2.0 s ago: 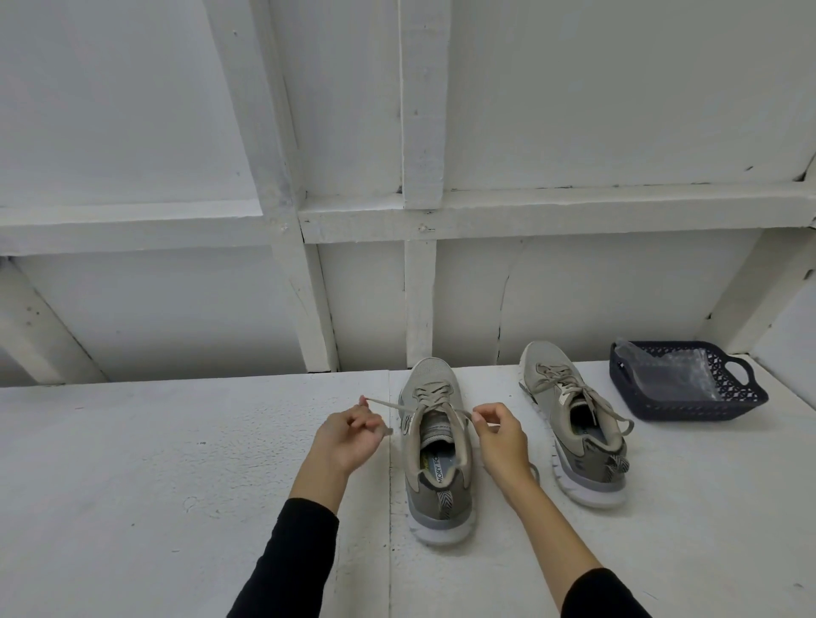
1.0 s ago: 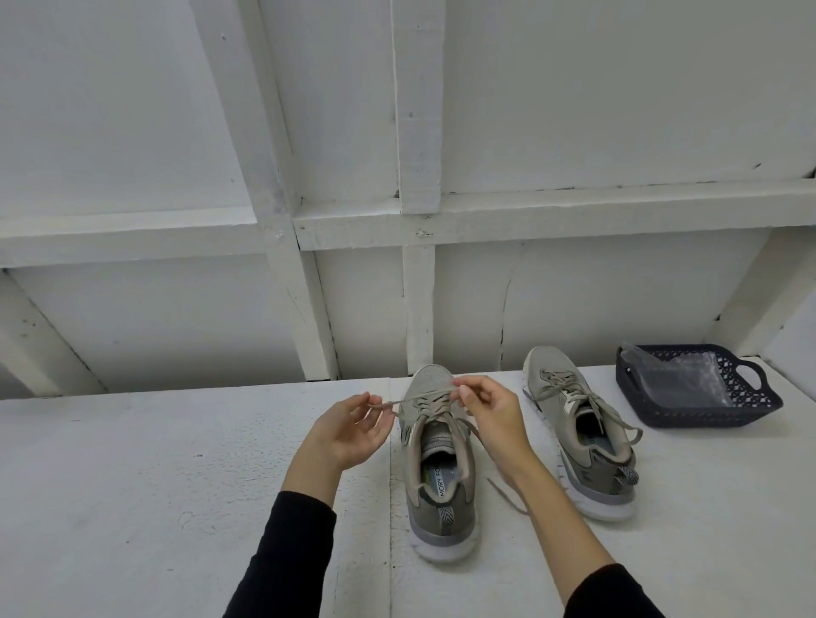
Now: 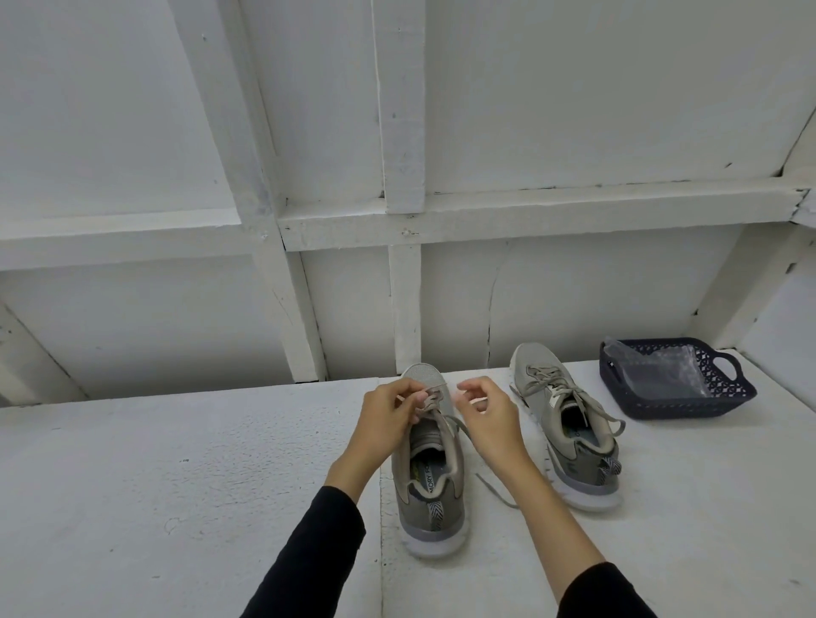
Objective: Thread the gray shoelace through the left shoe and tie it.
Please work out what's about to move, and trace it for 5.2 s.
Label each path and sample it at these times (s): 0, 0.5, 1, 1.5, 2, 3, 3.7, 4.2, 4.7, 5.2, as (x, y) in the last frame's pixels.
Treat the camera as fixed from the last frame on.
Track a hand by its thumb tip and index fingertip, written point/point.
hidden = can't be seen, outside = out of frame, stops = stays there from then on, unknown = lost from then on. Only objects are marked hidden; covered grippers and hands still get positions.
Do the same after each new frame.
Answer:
gray shoelace: (432, 406) (433, 403) (433, 404) (433, 403) (430, 413) (464, 434) (432, 410) (415, 424) (414, 423) (419, 403)
left hand: (423, 390)/(432, 392) (440, 415)/(441, 409) (439, 419)/(444, 412) (449, 424)/(453, 420) (422, 428)/(402, 396) (415, 419)/(412, 415) (422, 432)/(409, 435) (399, 437)/(399, 450) (403, 437)/(401, 444) (399, 425)/(404, 431)
right hand: (453, 391)/(454, 389) (458, 421)/(452, 432) (458, 420)/(452, 431) (457, 418)/(451, 430) (496, 369)/(485, 378) (483, 467)/(490, 467) (467, 389)/(461, 387) (425, 421)/(421, 421) (413, 426)/(412, 424) (415, 427)/(422, 419)

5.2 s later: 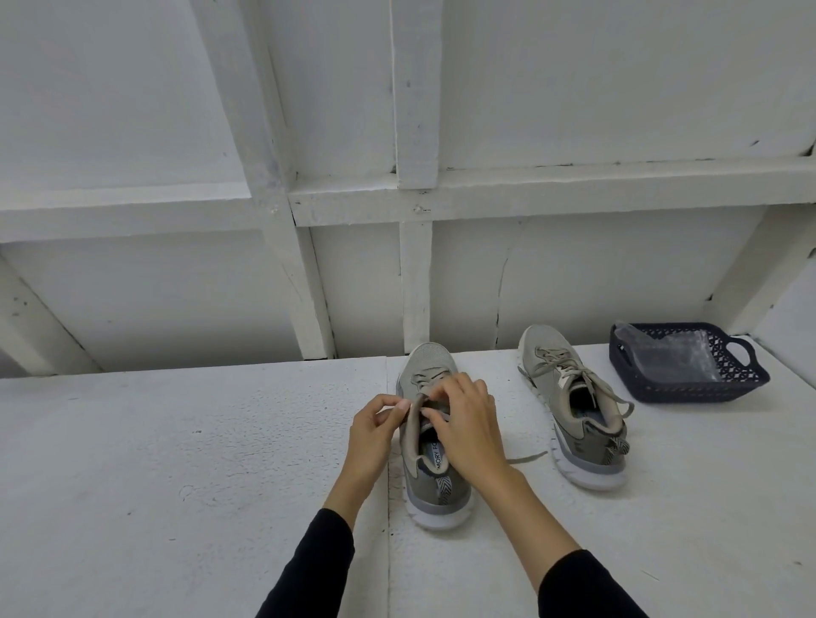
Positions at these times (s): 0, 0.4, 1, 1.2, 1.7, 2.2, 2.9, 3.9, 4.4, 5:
gray shoelace: (427, 380) (432, 392) (429, 386) (432, 387) (451, 399) (451, 402) (453, 406) (449, 404) stops
gray sneaker: (433, 440) (435, 440) (434, 437) (436, 437) (456, 452) stops
left hand: (407, 401)/(412, 407) (326, 400)/(337, 402) (374, 392)/(384, 401) (377, 392)/(388, 398) (399, 401)/(402, 405) (434, 387)/(439, 385) (433, 394)/(440, 384) (431, 395)/(442, 395) (432, 392)/(431, 390) (425, 392)/(427, 394)
right hand: (423, 404)/(430, 395) (435, 410)/(462, 385) (443, 413)/(456, 417) (472, 407)/(471, 425) (507, 400)/(490, 415) (469, 386)/(457, 382) (475, 385)/(462, 385) (462, 390)/(456, 393) stops

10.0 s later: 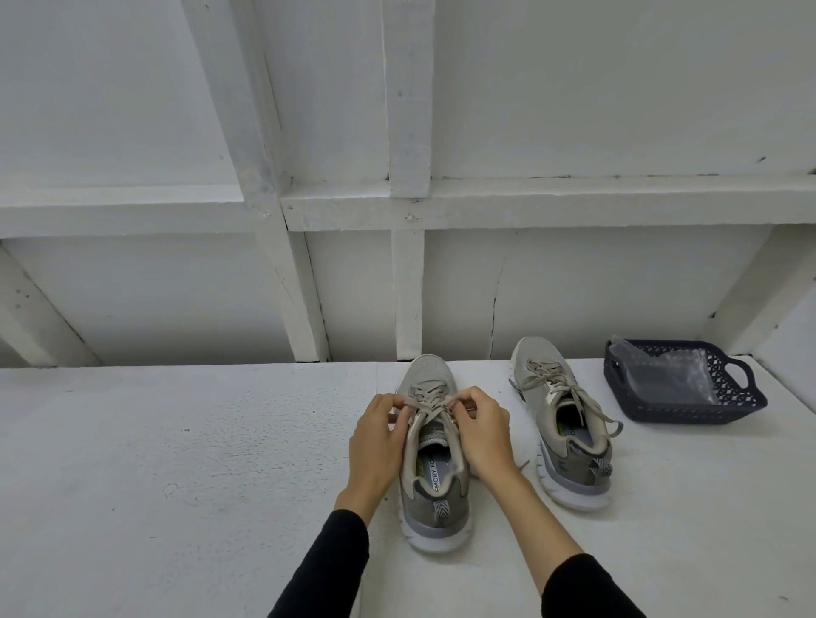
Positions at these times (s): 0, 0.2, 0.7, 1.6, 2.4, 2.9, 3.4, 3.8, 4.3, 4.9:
gray shoelace: (430, 403) (429, 401) (412, 394) (412, 397) (411, 400) (410, 398) (408, 398) (403, 393) (401, 392) (406, 385)
gray sneaker: (432, 454) (431, 454) (418, 445) (416, 448) (417, 449) (416, 448) (409, 443) stops
left hand: (409, 403)/(414, 408) (410, 401)/(415, 408) (394, 389)/(392, 407) (398, 401)/(403, 403) (397, 406)/(404, 408) (395, 401)/(400, 401) (381, 399)/(389, 406) (378, 395)/(377, 422) (333, 374)/(347, 385) (389, 396)/(395, 389)
right hand: (454, 400)/(445, 404) (458, 397)/(445, 402) (435, 394)/(434, 403) (438, 396)/(429, 400) (436, 404)/(423, 400) (434, 400)/(428, 399) (451, 395)/(438, 398) (436, 398)/(432, 401) (487, 371)/(468, 380) (457, 400)/(461, 386)

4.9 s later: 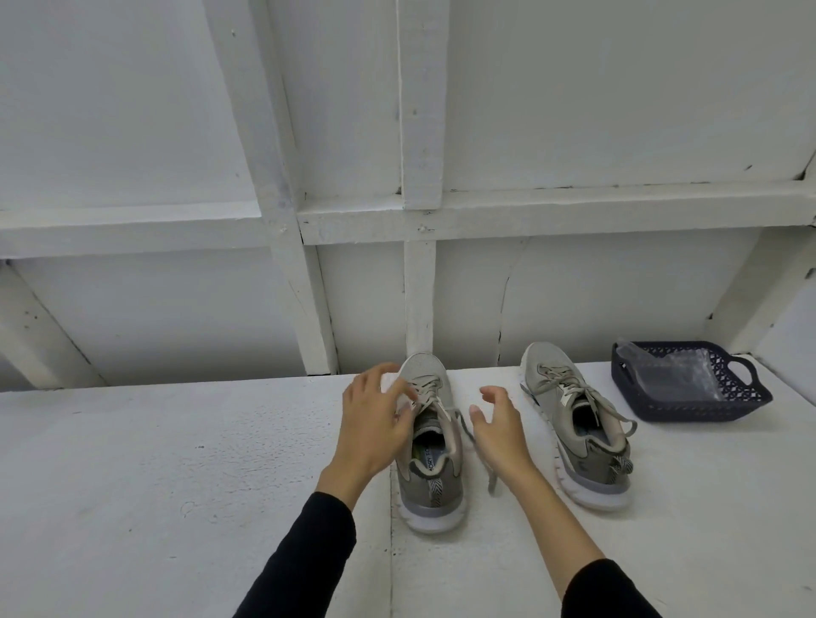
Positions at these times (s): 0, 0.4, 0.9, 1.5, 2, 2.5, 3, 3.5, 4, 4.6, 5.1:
left hand: (408, 403)/(414, 395) (405, 443)/(410, 429) (426, 425)/(426, 412) (421, 407)/(419, 402) (427, 432)/(422, 405) (421, 428)/(424, 411) (424, 411)/(422, 403) (423, 416)/(419, 405) (417, 411)/(416, 408) (387, 333)/(409, 351) (414, 363)/(429, 353)
right hand: (474, 404)/(477, 392) (455, 413)/(445, 410) (456, 414)/(439, 415) (434, 420)/(439, 414) (440, 414)/(443, 414) (443, 424)/(442, 411) (443, 414)/(443, 412) (440, 413)/(448, 409) (461, 418)/(459, 426) (480, 327)/(460, 330) (465, 388)/(459, 376)

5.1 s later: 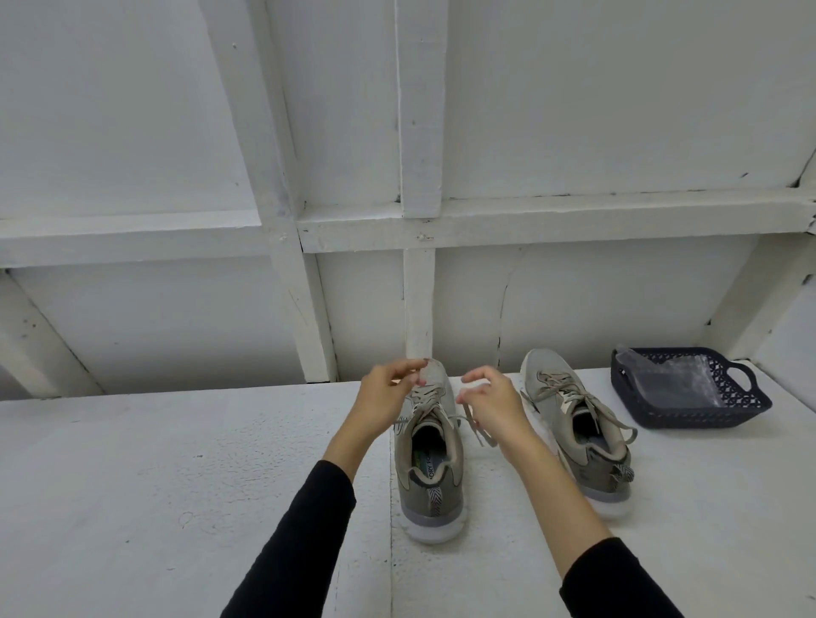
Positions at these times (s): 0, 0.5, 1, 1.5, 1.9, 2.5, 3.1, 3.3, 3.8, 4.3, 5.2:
left hand: (414, 371)/(429, 361) (440, 378)/(448, 377) (417, 361)/(432, 382) (403, 388)/(408, 358) (405, 374)/(413, 373) (417, 384)/(410, 374) (345, 392)/(346, 379) (382, 405)/(391, 385) (407, 406)/(403, 421) (381, 372)/(401, 383) (424, 390)/(408, 389)
right hand: (465, 396)/(459, 384) (457, 366)/(437, 392) (464, 370)/(448, 377) (436, 380)/(424, 377) (437, 382)/(435, 380) (434, 392)/(431, 386) (497, 384)/(487, 387) (468, 401)/(463, 395) (454, 408)/(454, 420) (466, 375)/(450, 376) (438, 395)/(430, 393)

